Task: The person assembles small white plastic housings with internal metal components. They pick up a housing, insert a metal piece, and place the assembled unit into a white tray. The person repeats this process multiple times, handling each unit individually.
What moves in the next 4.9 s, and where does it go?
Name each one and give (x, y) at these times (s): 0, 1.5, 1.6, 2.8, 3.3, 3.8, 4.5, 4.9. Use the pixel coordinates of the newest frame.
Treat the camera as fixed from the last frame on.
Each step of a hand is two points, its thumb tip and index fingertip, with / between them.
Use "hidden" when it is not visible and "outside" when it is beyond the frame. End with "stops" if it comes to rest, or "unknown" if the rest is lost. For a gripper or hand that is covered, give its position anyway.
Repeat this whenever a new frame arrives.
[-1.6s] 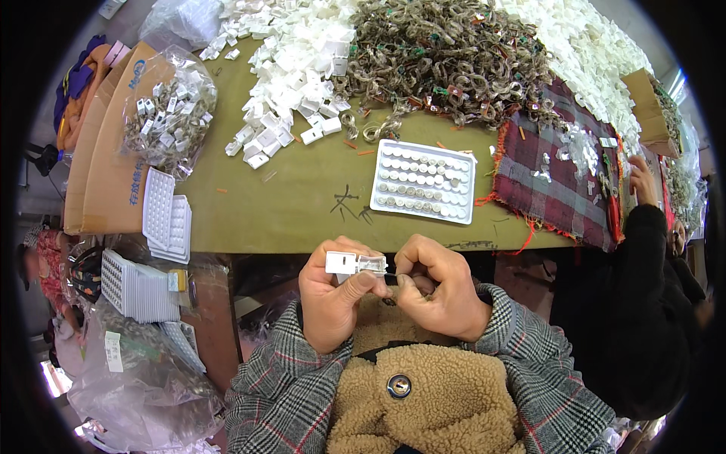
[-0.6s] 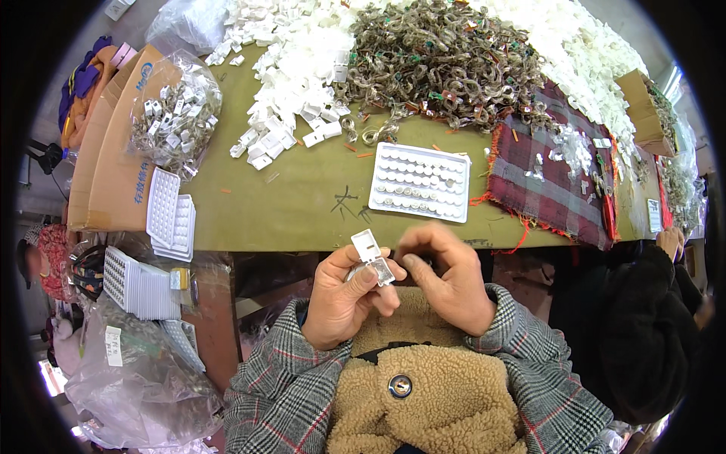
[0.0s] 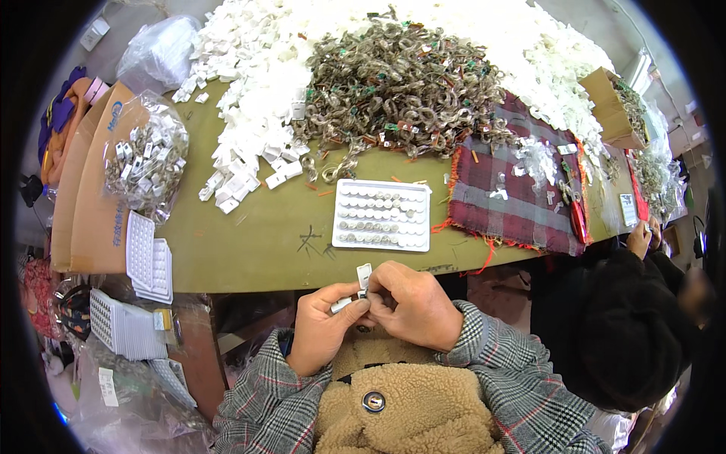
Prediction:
white hinged plastic housing: (363, 285) (363, 271) (364, 272) (368, 263) (369, 268) (365, 270) (370, 286) (356, 301)
left hand: (365, 302)/(370, 288) (359, 285)/(370, 273) (359, 287)/(370, 274) (372, 274)/(378, 268) (360, 280)/(376, 267) (358, 291)/(370, 281) (371, 306)/(378, 300) (346, 292)/(365, 295)
right hand: (369, 296)/(379, 287) (385, 289)/(371, 275) (385, 290)/(372, 274) (419, 252)/(415, 239) (400, 275)/(393, 262) (376, 300)/(366, 283) (369, 283)/(370, 286) (367, 316)/(362, 300)

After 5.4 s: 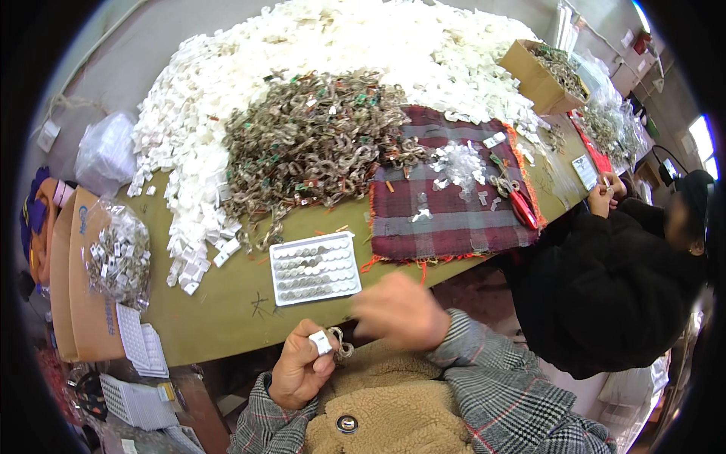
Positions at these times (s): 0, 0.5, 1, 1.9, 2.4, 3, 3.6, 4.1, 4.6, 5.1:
white hinged plastic housing: (321, 342) (328, 335) (322, 334) (334, 348) (335, 348) (333, 347) (279, 331) (253, 339) (278, 361) hidden
white hinged plastic housing: (226, 252) (226, 252) (226, 252) (226, 252) (226, 252) (226, 252) (226, 252) (226, 244) (279, 358) (258, 325)
coiled wire light string with circuit board: (340, 346) (344, 336) (338, 334) hidden hidden hidden (287, 326) (252, 316) hidden hidden
left hand: (308, 341)/(316, 331) (318, 332)/(325, 324) (308, 336)/(319, 320) (326, 344)/(335, 339) (323, 344)/(335, 339) (327, 345)/(336, 339) (270, 331)/(282, 318) (242, 322)/(253, 316) (281, 361)/(303, 354) (259, 336)/(270, 319)
right hand: (373, 310)/(369, 297) (413, 220)/(414, 217) (354, 317)/(338, 308) (353, 350)/(322, 334) (352, 343)/(330, 334) (348, 346)/(332, 322) (288, 294)/(284, 292) (244, 249)/(238, 235) (293, 374)/(276, 363) (266, 255)/(262, 248)

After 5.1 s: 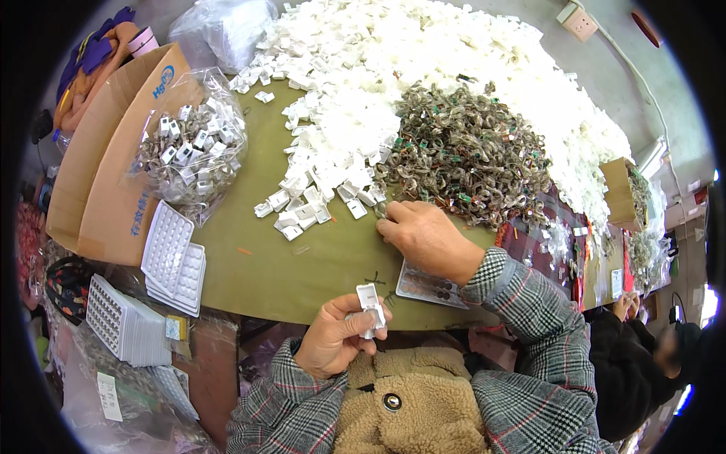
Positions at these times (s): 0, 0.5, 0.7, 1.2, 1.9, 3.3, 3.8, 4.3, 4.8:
white hinged plastic housing: (371, 306) (350, 297) (344, 300) (340, 301) (371, 273) (434, 375) (412, 328) (427, 331) (419, 334)
coiled wire light string with circuit board: hidden hidden hidden (387, 221) (397, 280) (480, 344) (431, 355) (435, 355) (429, 343)
left hand: (368, 319)/(381, 304) (349, 306)/(357, 293) (343, 309)/(349, 296) (339, 308)/(346, 296) (367, 269)/(377, 264) (432, 375)/(437, 368) (418, 337)/(419, 325) (422, 350)/(423, 331) (421, 346)/(421, 332)
right hand: (392, 237)/(392, 228) (389, 224)/(393, 224) (387, 224)/(391, 223) (388, 219)/(386, 218) (400, 294)/(402, 282) (489, 329)/(497, 318) (432, 361)/(433, 347) (446, 355)/(441, 347) (439, 347)/(437, 343)

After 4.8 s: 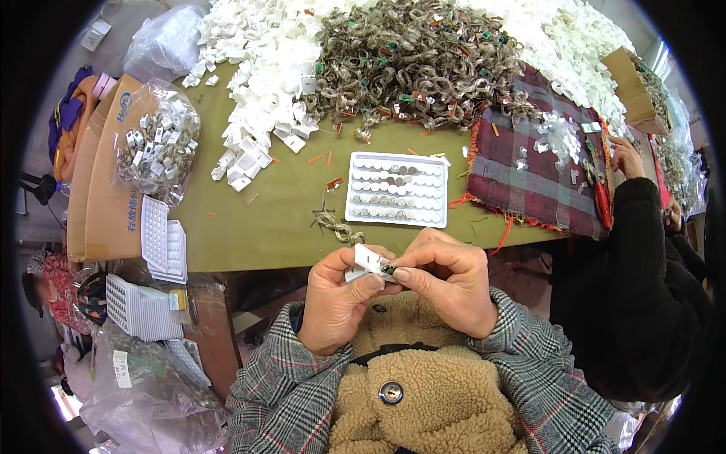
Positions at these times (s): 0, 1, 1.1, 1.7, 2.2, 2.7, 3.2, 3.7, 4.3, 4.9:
white hinged plastic housing: (373, 263) (359, 283) (360, 283) (364, 263) (388, 265) (384, 267) (382, 261) (380, 250) (379, 255) (362, 240)
coiled wire light string with circuit board: (387, 274) (383, 298) (383, 299) hidden hidden hidden hidden hidden hidden hidden
left hand: (377, 278)/(377, 260) (381, 294)/(364, 276) (382, 295)/(364, 279) (358, 274)/(378, 260) (386, 285)/(393, 274) (380, 280)/(389, 268) (375, 274)/(384, 261) (368, 267)/(381, 249) (367, 272)/(379, 256) (362, 261)/(369, 251)
right hand: (400, 277)/(397, 272) (401, 290)/(397, 277) (401, 289)/(400, 277) (391, 287)/(393, 284) (394, 283)/(401, 272) (421, 210)/(420, 199) (437, 181)/(427, 165) (425, 209)/(420, 199) (398, 269)/(387, 245) (387, 282)/(368, 256)

